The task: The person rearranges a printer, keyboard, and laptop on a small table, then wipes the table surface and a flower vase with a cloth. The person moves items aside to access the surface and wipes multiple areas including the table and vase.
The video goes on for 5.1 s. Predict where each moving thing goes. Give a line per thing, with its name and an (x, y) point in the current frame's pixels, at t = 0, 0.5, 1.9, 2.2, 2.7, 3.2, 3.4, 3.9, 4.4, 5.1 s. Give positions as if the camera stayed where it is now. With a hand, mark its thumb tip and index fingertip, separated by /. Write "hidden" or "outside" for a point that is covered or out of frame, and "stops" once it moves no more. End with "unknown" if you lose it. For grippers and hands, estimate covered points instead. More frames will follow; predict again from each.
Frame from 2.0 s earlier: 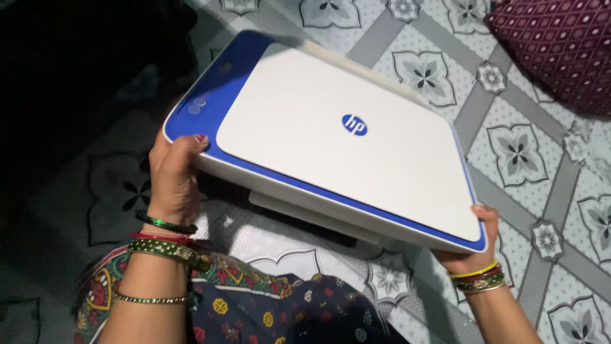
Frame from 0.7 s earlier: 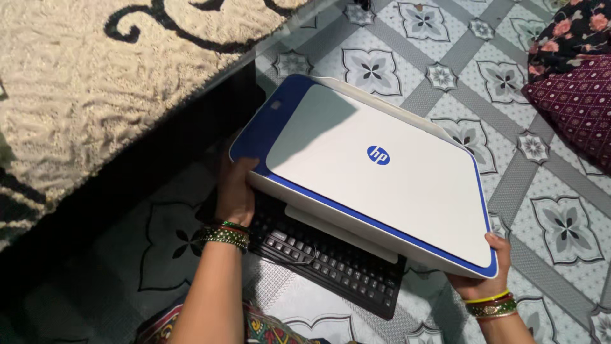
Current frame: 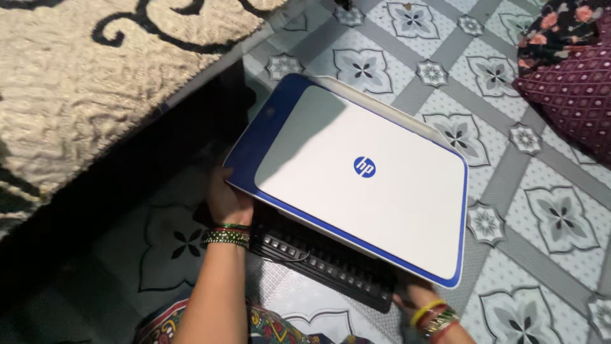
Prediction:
white and blue HP printer: (353, 177) (357, 182) (364, 191) (366, 185) (369, 201) stops
black keyboard: (310, 260) (296, 284) (294, 312) stops
left hand: (229, 170)/(235, 153) (233, 174)/(239, 153) (223, 182)/(229, 175) (226, 180)/(232, 172) (268, 202)/(257, 189) outside outside unknown
right hand: (403, 248)/(393, 246) (363, 297)/(355, 295) (279, 231)/(257, 208) (270, 244)/(252, 215) (271, 229)/(271, 207) outside outside unknown

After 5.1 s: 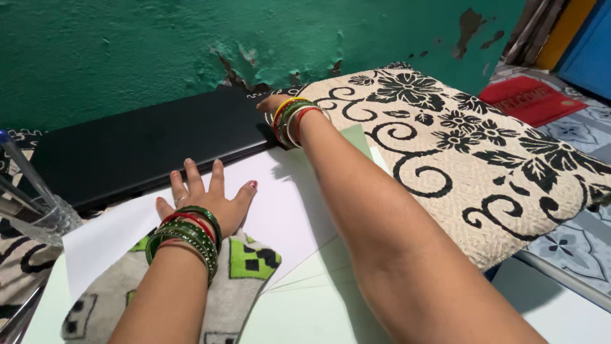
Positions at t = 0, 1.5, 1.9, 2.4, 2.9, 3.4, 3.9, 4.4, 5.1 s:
dark gray laptop: (153, 145) (228, 126) (242, 120) (237, 135) (274, 104) outside hidden hidden outside
left hand: (255, 188)/(214, 163) (166, 162)/(184, 191) (157, 153)/(93, 185) (210, 140)/(215, 139) (223, 120)/(226, 115) (418, 151)/(417, 152) outside outside outside
right hand: (259, 108)/(271, 119) (334, 72)/(337, 84) (343, 90)/(343, 99) (318, 117)/(318, 126) (348, 108)/(349, 116) outside unknown

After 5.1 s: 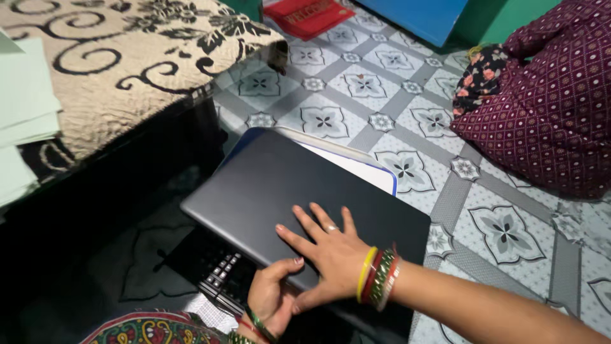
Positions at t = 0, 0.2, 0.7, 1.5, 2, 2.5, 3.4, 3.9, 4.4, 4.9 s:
dark gray laptop: (305, 220) (298, 201) (288, 185) (287, 178) (282, 188) stops
stack of green and white papers: (21, 110) (21, 110) (21, 110) (21, 110) (21, 110) (21, 110) (21, 110) (21, 110) outside outside
left hand: (296, 262)/(301, 256) (290, 244)/(295, 233) (280, 233)/(282, 218) (282, 227)/(262, 228) (280, 217)/(220, 196) (288, 207)/(260, 174) outside outside outside outside
right hand: (299, 311)/(281, 227) (294, 280)/(262, 215) (284, 258)/(252, 211) (284, 251)/(254, 206) (283, 250)/(265, 199) (285, 232)/(278, 181) outside outside outside outside

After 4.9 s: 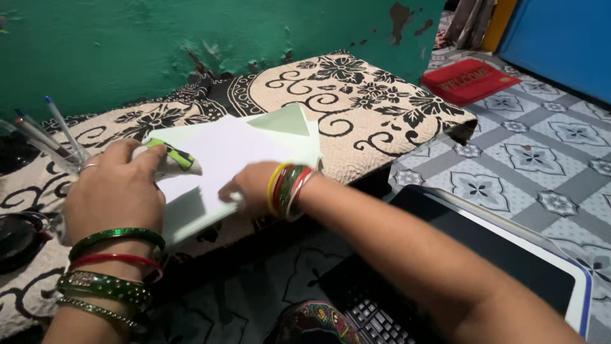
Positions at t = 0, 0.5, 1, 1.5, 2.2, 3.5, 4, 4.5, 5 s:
stack of green and white papers: (215, 177) (251, 171) (427, 188) (502, 271) stops
gray and green sock cloth: (153, 172) (201, 160) (395, 209) (433, 270) (484, 160) (217, 156) stops
clear pen holder with pens: (72, 158) (72, 158) hidden hidden hidden (63, 162) (74, 158) (63, 203) (52, 210)
small metal stapler: hidden (60, 224) (60, 224) (60, 224) (60, 224) (60, 224) (60, 224) (60, 224) (69, 239)
left hand: (140, 172)/(160, 150) (203, 168)/(218, 144) (442, 247)/(452, 220) (470, 294)/(476, 276) (496, 209)/(500, 163) (79, 249)/(24, 208) (48, 248)/(5, 209) (49, 248)/(3, 207) (50, 262)/(12, 221)
right hand: (241, 219)/(218, 195) (276, 194)/(270, 187) (460, 265)/(463, 254) (487, 336)/(488, 311) (478, 217)/(488, 144) (46, 180)/(87, 125) (63, 171)/(85, 147) (44, 213)/(69, 182) (43, 224)/(61, 197)

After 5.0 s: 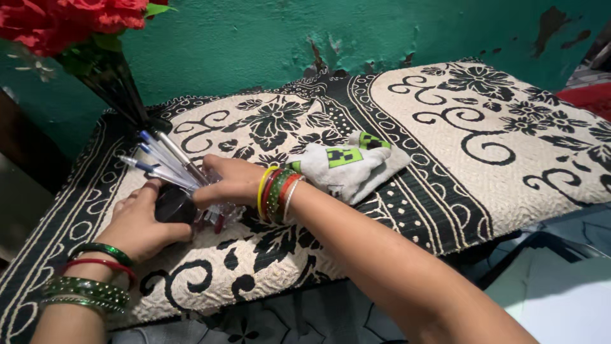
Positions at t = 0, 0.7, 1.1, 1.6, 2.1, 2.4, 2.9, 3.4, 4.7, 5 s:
gray and green sock cloth: (348, 164) (348, 164) (348, 164) hidden hidden hidden hidden hidden (315, 168) (311, 171)
clear pen holder with pens: (205, 191) (357, 161) outside outside outside outside stops
black wired mouse: (175, 207) (304, 168) outside outside outside outside outside stops
small metal stapler: (212, 220) (371, 206) outside outside outside stops
left hand: (187, 234)/(163, 189) (324, 192)/(303, 144) (605, 293)/outside outside outside outside outside outside (327, 190)/(300, 151) (291, 172)/(260, 156)
right hand: (198, 202)/(206, 178) (353, 181)/(356, 144) outside outside outside outside outside outside (323, 157)/(337, 146) (318, 161)/(341, 146)

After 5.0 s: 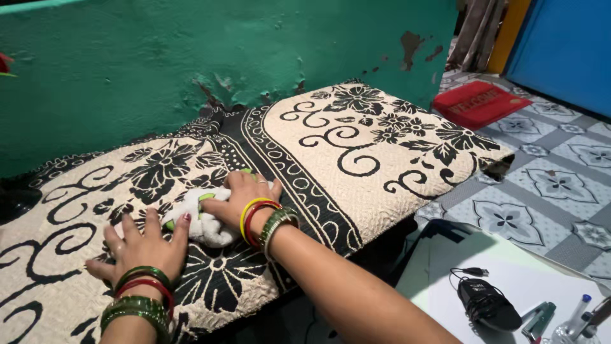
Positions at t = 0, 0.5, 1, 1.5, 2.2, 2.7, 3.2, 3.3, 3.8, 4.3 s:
gray and green sock cloth: (208, 212) (192, 213) (185, 181) (193, 186) (183, 155) (179, 173) (179, 173) (179, 173) (260, 175) (261, 169)
black vase with red flowers: (10, 196) (10, 196) (10, 196) (10, 196) (10, 196) (10, 196) outside outside (127, 94) (197, 136)
left hand: (184, 219)/(152, 208) (180, 241)/(160, 222) (193, 237)/(163, 215) (171, 221)/(153, 214) (163, 197)/(151, 194) (55, 183)/outside (12, 168)/outside (19, 164)/outside (136, 163)/(92, 132) (174, 166)/(169, 142)
right hand: (203, 204)/(230, 184) (201, 195)/(210, 186) (156, 214)/(190, 175) (176, 208)/(207, 179) (170, 178)/(191, 160) (67, 182)/(70, 129) (72, 196)/(80, 161) (81, 190)/(82, 170) (214, 176)/(215, 168) (231, 183)/(238, 155)

